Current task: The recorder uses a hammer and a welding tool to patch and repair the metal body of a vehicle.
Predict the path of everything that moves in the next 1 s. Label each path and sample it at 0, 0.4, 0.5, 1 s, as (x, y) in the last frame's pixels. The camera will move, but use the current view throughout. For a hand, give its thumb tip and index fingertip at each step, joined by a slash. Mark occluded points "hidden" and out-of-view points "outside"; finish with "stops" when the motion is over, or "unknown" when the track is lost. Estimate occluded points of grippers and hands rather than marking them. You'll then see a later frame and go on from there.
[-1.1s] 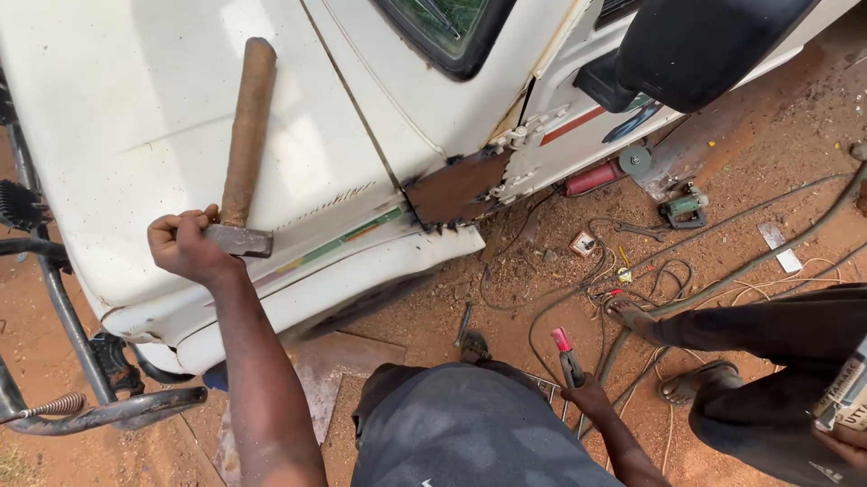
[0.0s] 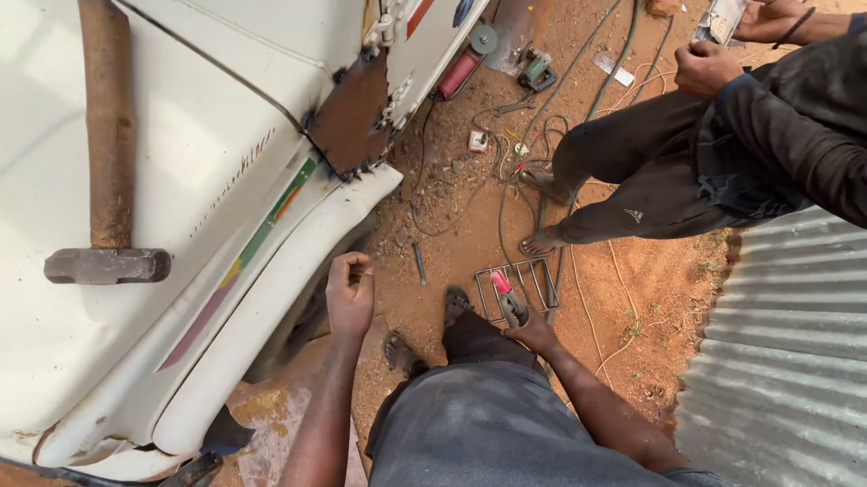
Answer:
red-tipped welding electrode holder: (509, 300) (513, 295) (514, 293) (519, 277)
thin welding rod: hidden (733, 63) (733, 63) (584, 182)
left hand: (366, 271)/(361, 261) (422, 247)/(421, 239) (442, 233)/(441, 226) (538, 224)/(542, 211)
right hand: (503, 330)/(514, 307) (511, 324)/(528, 308) (512, 321)/(527, 305) (516, 307)/(519, 286)

